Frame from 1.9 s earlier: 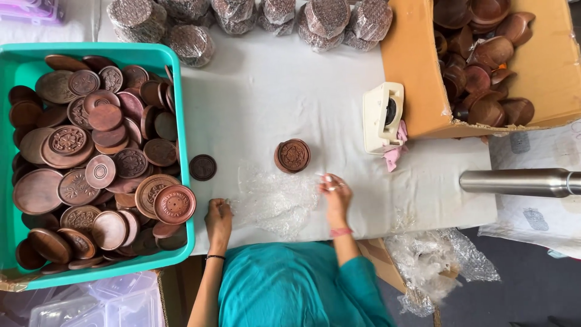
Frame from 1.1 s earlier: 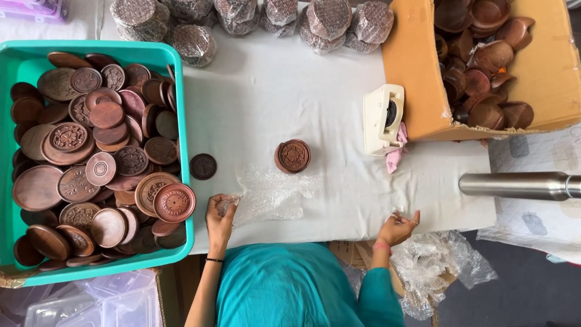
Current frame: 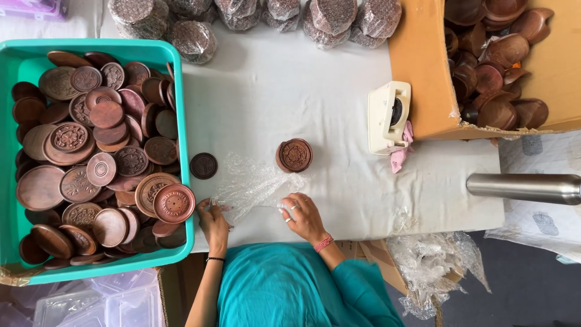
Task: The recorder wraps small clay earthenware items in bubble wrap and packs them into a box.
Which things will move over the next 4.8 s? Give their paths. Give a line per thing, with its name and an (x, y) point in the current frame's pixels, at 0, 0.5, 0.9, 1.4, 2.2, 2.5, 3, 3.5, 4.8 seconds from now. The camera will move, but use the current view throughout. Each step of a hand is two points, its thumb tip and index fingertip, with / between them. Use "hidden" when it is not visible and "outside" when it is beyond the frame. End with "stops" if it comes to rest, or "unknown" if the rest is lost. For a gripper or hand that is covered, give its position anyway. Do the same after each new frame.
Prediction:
stack of round brown carved clay dishes: (294, 155) (294, 155) (294, 155) (294, 147) (296, 143) (287, 134) (286, 132) (287, 138) (287, 138)
clear bubble wrap sheet: (257, 189) (259, 183) (258, 173) (254, 179) (281, 129) (281, 124) (281, 124) (282, 127) (284, 131)
left hand: (216, 202)/(211, 201) (261, 181)/(259, 166) (270, 187)/(250, 162) (279, 202)/(254, 170) (286, 183)/(279, 159) (281, 188)/(276, 168) (277, 157)/(274, 157) (273, 160)/(270, 159) (272, 170)/(270, 170)
right hand: (281, 211)/(281, 198) (291, 213)/(288, 210) (305, 199)/(307, 190) (285, 162)/(297, 135) (305, 139)/(294, 142) (296, 130)/(289, 138) (292, 132)/(305, 136) (324, 157)/(333, 156) (292, 160)/(281, 143)

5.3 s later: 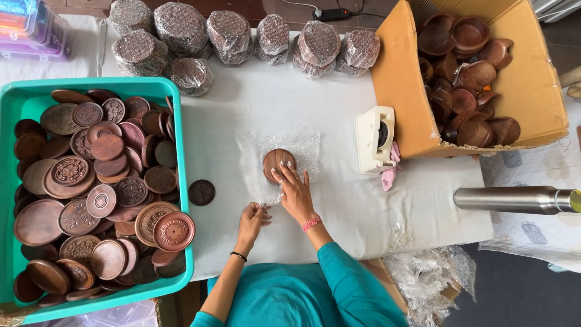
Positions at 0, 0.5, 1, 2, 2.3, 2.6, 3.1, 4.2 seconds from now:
clear bubble wrap sheet: (277, 165) (287, 165) (275, 166) (288, 165) (292, 162) (288, 167) (286, 168) (293, 167)
left hand: (263, 206)/(263, 211) (263, 206)/(259, 200) (268, 205)/(272, 209) (266, 214)/(262, 215) (275, 207)/(262, 191) (261, 209)/(259, 206) (253, 206)/(254, 206) (262, 214)/(260, 212)
right hand: (286, 190)/(274, 170) (283, 200)/(281, 187) (280, 192)/(274, 170) (278, 204)/(281, 180) (284, 197)/(283, 178) (276, 210)/(278, 187) (269, 214)/(270, 209) (280, 211)/(281, 211)

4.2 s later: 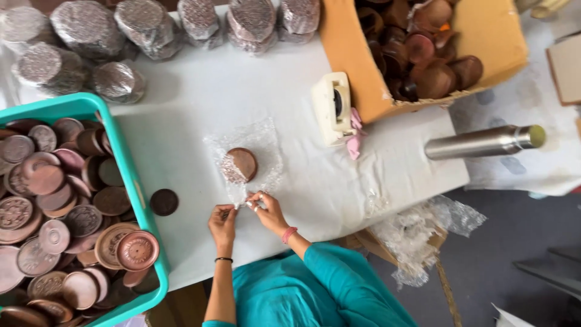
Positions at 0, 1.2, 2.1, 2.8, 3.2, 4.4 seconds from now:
stack of round brown carved clay dishes: (240, 165) (240, 165) (242, 170) (247, 156) stops
clear bubble wrap sheet: (245, 160) (245, 173) (235, 159) (244, 155) (234, 145) (230, 151)
left hand: (233, 209)/(232, 208) (235, 211)/(235, 208) (226, 220)/(231, 215) (196, 147)/(190, 137) (252, 162)/(242, 141) (223, 154)/(214, 140)
right hand: (249, 204)/(250, 204) (373, 207)/(377, 203) (249, 191)/(245, 157) (245, 179)/(247, 141) (263, 143)/(274, 119) (247, 170)/(241, 157)

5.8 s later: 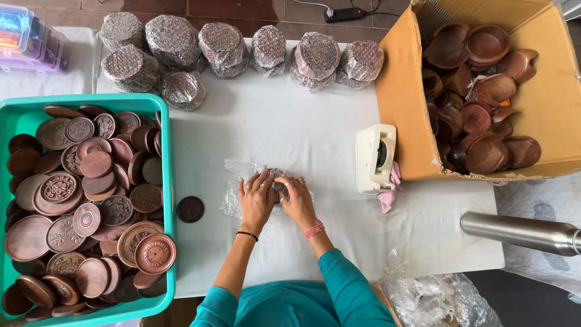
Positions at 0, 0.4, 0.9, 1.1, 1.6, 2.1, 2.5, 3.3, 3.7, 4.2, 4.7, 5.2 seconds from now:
clear bubble wrap sheet: (263, 186) (264, 183) (269, 182) (271, 185) (273, 189) (272, 189) (272, 191) (262, 195) (265, 192) (273, 190) (281, 191) (283, 190)
left hand: (271, 187)/(272, 175) (245, 176)/(227, 161) (252, 164)/(249, 156) (263, 173)/(267, 166) (279, 196)/(279, 180) (277, 192)/(277, 180) (272, 194)/(279, 185) (247, 207)/(221, 194) (225, 199)/(224, 195) (262, 180)/(243, 176) (272, 192)/(276, 187) (279, 205)/(281, 190)
right hand: (281, 193)/(277, 179) (278, 190)/(272, 175) (277, 189)/(272, 176) (278, 193)/(273, 179) (283, 192)/(288, 183) (293, 196)/(292, 179) (289, 194)/(273, 180) (277, 212)/(277, 189) (276, 210)/(285, 191) (275, 209)/(285, 190) (277, 209)/(284, 191) (291, 209)/(291, 196)

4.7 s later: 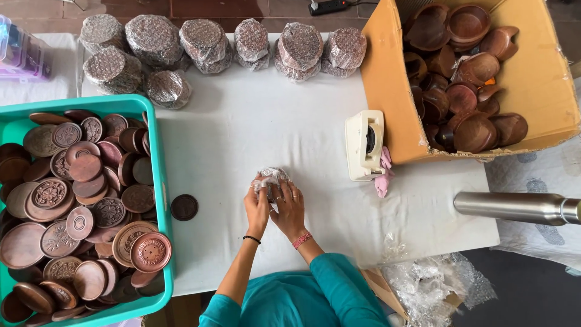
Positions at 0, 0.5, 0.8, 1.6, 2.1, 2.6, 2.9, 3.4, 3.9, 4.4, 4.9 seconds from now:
clear bubble wrap sheet: (271, 184) (273, 184) (274, 186) (278, 184) (276, 190) (274, 195) (276, 191) (276, 192) (272, 194) (278, 194) (278, 192)
left hand: (261, 186)/(266, 181) (270, 198)/(271, 183) (268, 199)/(269, 184) (269, 198)/(275, 179) (267, 203)/(280, 185) (237, 199)/(231, 193) (263, 210)/(265, 214) (226, 202)/(227, 200) (234, 193)/(233, 189) (263, 181)/(257, 172) (270, 192)/(269, 175)
right hand: (268, 202)/(274, 185) (282, 202)/(281, 188) (284, 179)/(278, 167) (286, 200)/(280, 183) (290, 198)/(278, 175) (285, 210)/(274, 184) (279, 208)/(278, 182) (274, 207)/(282, 184) (275, 209)/(282, 185) (275, 209)/(282, 187) (275, 209)/(282, 198)

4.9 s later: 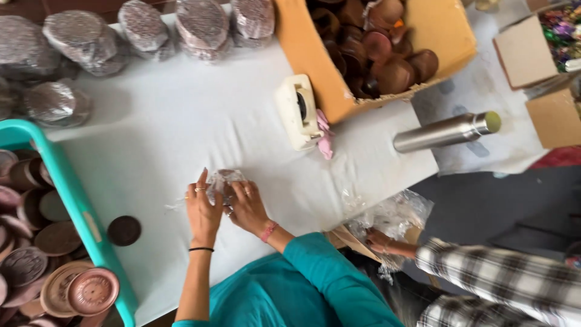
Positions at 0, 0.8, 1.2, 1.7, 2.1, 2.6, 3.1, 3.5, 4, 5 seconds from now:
clear bubble wrap sheet: (222, 189) (221, 191) (218, 196) (213, 197) (216, 197) (215, 191) (226, 190) (222, 191) (225, 189) (227, 185)
left hand: (214, 192)/(207, 174) (207, 188)/(201, 193) (224, 199)/(219, 199) (227, 206)/(219, 193) (234, 209)/(231, 194) (197, 215)/(175, 215) (215, 201)/(212, 191) (235, 209)/(223, 190) (222, 208)/(206, 192) (219, 207)/(216, 200)
right hand: (225, 207)/(230, 194) (224, 207)/(226, 184) (228, 208)/(227, 184) (234, 212)/(229, 180) (249, 202)/(227, 181) (235, 207)/(226, 189) (229, 208)/(224, 190) (235, 209)/(227, 187) (240, 202)/(227, 189) (235, 198)/(230, 193)

